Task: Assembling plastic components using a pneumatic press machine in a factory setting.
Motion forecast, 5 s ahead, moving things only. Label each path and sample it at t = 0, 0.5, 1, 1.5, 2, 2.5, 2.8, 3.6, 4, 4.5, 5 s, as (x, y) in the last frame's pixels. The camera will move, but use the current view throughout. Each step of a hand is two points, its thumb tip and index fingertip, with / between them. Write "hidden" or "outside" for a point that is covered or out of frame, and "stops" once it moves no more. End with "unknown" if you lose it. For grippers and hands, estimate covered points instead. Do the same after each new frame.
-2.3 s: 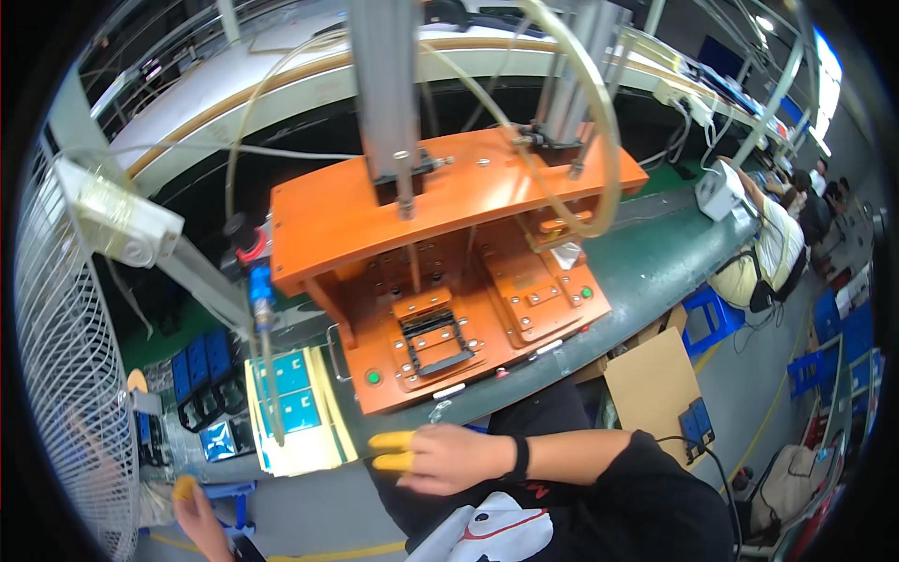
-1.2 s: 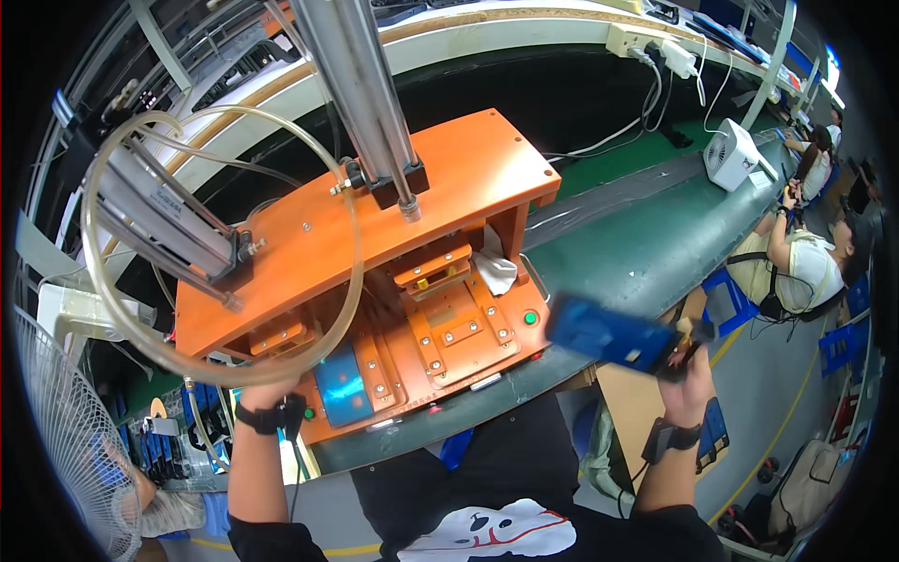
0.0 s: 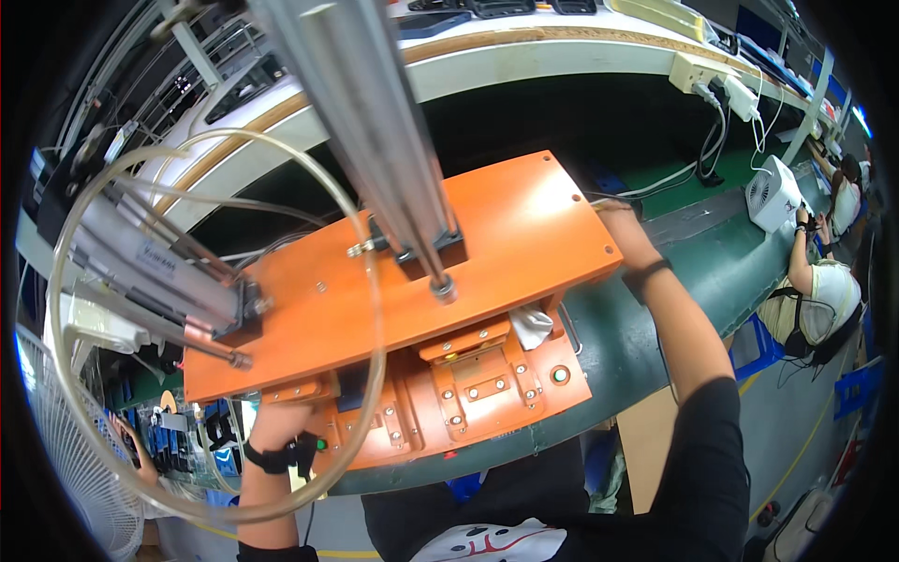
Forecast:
black plastic frame: hidden (558, 480) (350, 418) (342, 415) (344, 417) (344, 417) (344, 417) (347, 419) (351, 427) (698, 327) (662, 200)
blue adhesive film: (271, 454) (271, 454) (271, 454) (271, 454) (271, 454) (267, 459) (257, 443) (310, 540) (352, 496) (352, 391) (352, 391)
left hand: (320, 394)/(321, 382) (287, 452)/(275, 440) (308, 466)/(291, 449) (305, 472)/(290, 467) (315, 473)/(296, 459) (290, 464)/(279, 453) (239, 438)/(234, 429) (291, 538)/(279, 516) (326, 484)/(320, 458) (309, 350)/(307, 331) (299, 411)/(296, 391)
right hand: (591, 225)/(588, 219) (713, 477)/(687, 470) (380, 462)/(359, 452) (361, 466)/(352, 421) (331, 510)/(317, 490) (320, 499)/(304, 467) (322, 521)/(309, 498) (365, 473)/(346, 445) (391, 470)/(383, 462) (720, 390)/(714, 376) (681, 220)/(669, 220)

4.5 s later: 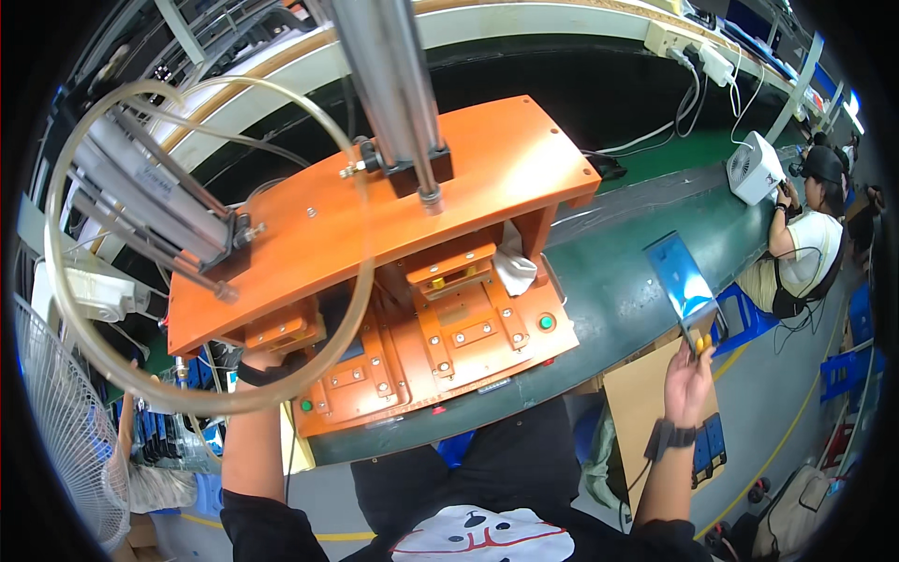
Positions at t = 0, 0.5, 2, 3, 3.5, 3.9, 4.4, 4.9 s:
black plastic frame: (687, 288) (649, 170) hidden hidden hidden hidden hidden hidden
blue adhesive film: (253, 390) (253, 390) (253, 390) (262, 403) (278, 430) (252, 421) (268, 444) (321, 467)
yellow backing sheet: hidden hidden (266, 418) (273, 436) (270, 462) (245, 454) (263, 473) (330, 505)
left hand: (299, 309)/(297, 290) (288, 372)/(285, 352) (295, 408)/(269, 386) (298, 418)/(280, 402) (315, 480)/(295, 456) (267, 452)/(262, 446) (301, 497)/(287, 487) (327, 507)/(322, 497)
right hand: (711, 352)/(704, 338) (668, 190)/(656, 190) (377, 432)/(363, 425) (327, 483)/(311, 464) (324, 474)/(323, 461) (318, 457)/(311, 411) (294, 481)/(288, 475) (365, 513)/(370, 507)

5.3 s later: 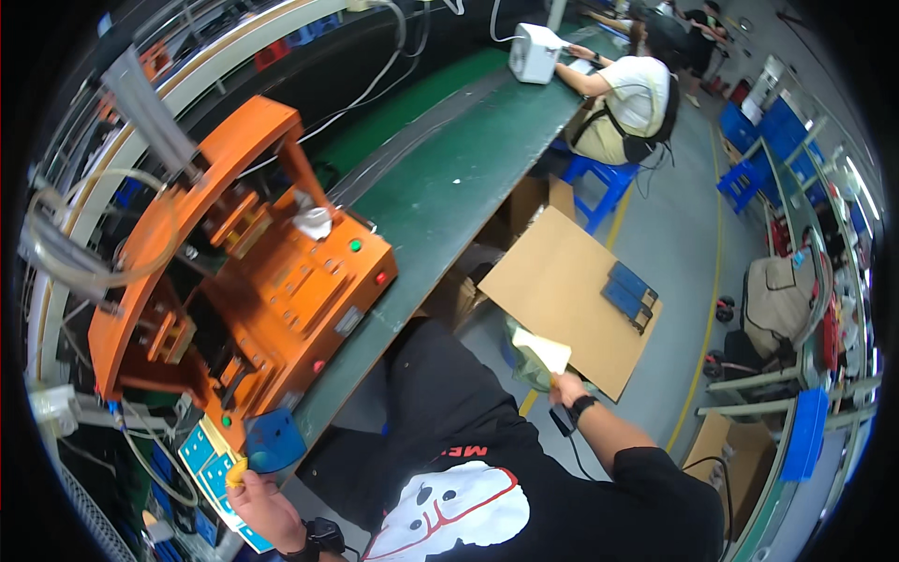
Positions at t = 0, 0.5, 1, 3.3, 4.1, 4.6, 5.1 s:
pair of black frames with blue panels: (629, 295) (629, 295) (629, 295) (635, 302) (524, 165) (347, 133) (374, 128)
blue adhesive film: (274, 440) (342, 432) (276, 450) (217, 339) stops
yellow backing sheet with blue films: (229, 492) (229, 492) (229, 492) hidden (209, 463) hidden hidden
left hand: (245, 474)/(241, 460) (294, 451)/(289, 436) (272, 470)/(260, 457) (184, 435)/(174, 425) (195, 441)/(192, 426) (203, 418)/(201, 405) (208, 431)/(216, 427)
right hand: (553, 370)/(547, 378) (578, 376)/(571, 380) (314, 389)/(287, 357) (648, 313)/(647, 314) (548, 189)/(555, 187) (347, 141)/(358, 133) (392, 123)/(394, 117)

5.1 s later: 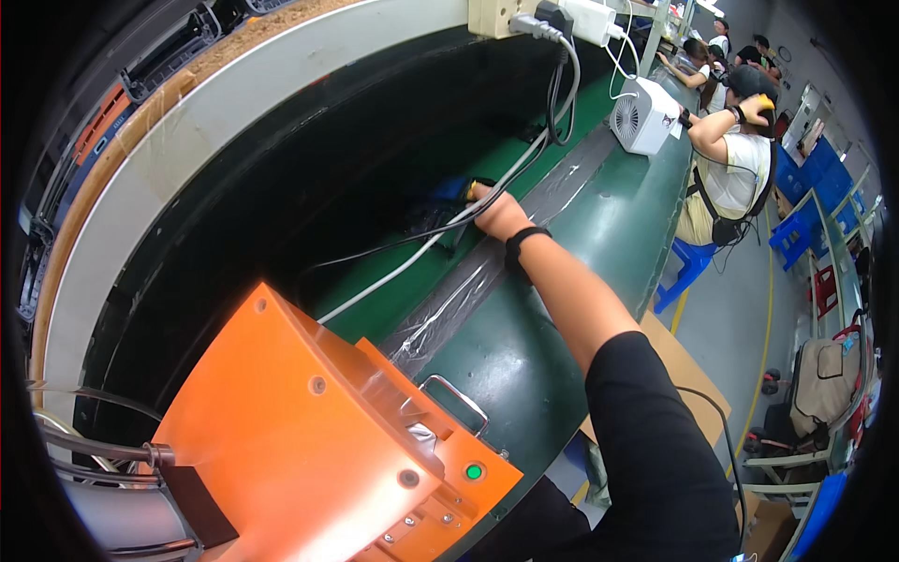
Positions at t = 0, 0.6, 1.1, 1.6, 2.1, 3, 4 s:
black plastic frame: hidden hidden hidden hidden hidden (487, 181) (327, 537)
pair of black frames with blue panels: (447, 207) (420, 221) (423, 208) hidden hidden hidden hidden
right hand: (474, 205)/(476, 197) (443, 257)/(431, 252) (394, 268)/(399, 282) (542, 367)/(534, 367) (552, 392)/(546, 387) (497, 193)/(494, 189) outside

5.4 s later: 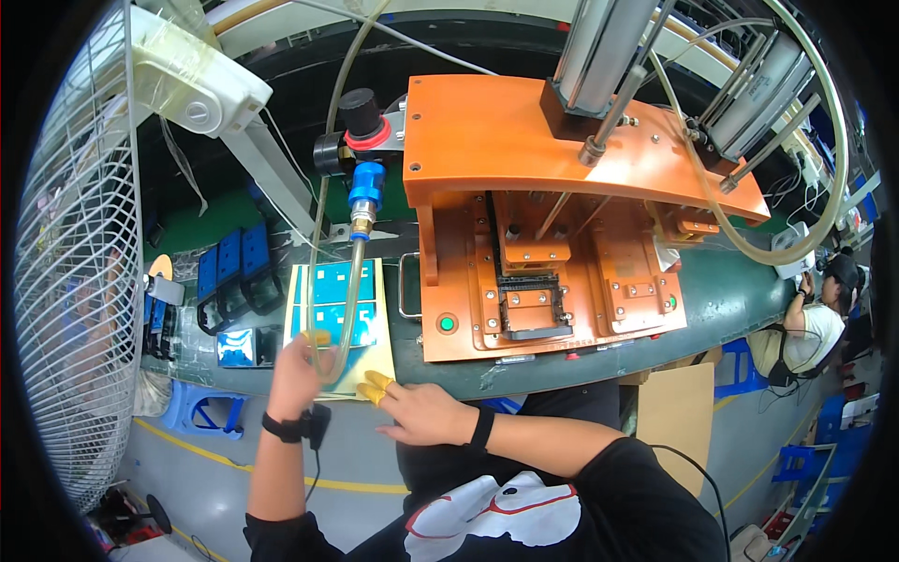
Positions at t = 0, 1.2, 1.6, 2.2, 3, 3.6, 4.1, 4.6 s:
black plastic frame: (528, 292) (547, 333) (714, 292) hidden hidden hidden hidden hidden
black frame with blue panel: (246, 347) (246, 347) (246, 347) (246, 347) (246, 347) (233, 373) (401, 463) (628, 424)
blue adhesive film: (332, 361) (500, 363) (519, 253) stops
left hand: (330, 353)/(319, 342) (465, 340)/(469, 299) unknown
right hand: (387, 429)/(381, 398) (660, 353)/(663, 337) (742, 337)/(736, 330) (659, 219)/(657, 222) (669, 329)/(671, 321) (667, 329)/(666, 321) (488, 517)/(477, 461) (646, 439)/(647, 425)

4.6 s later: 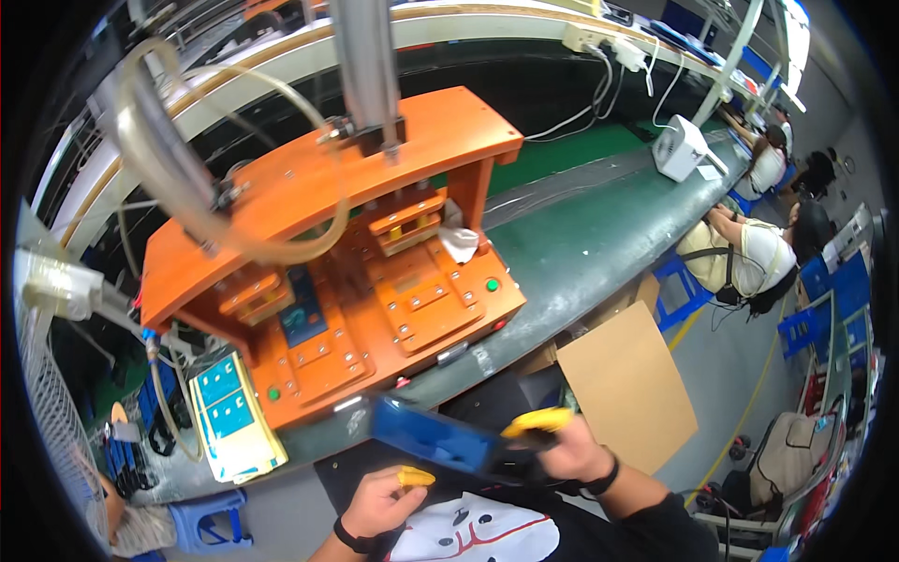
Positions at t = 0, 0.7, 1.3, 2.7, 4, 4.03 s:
black frame with blue panel: (171, 391) (171, 391) (171, 391) (174, 435) (579, 373) (592, 365)
left hand: (421, 488)/(425, 482) (405, 450)/(406, 442) (271, 483)/(276, 484) (193, 470)/(194, 474) (491, 475)/(479, 455) (489, 469)/(480, 449)
right hand: (529, 438)/(518, 425) (501, 185)/(505, 185) (540, 241)/(538, 244) (575, 301)/(570, 298) (562, 449)/(557, 439) (576, 436)/(572, 428)

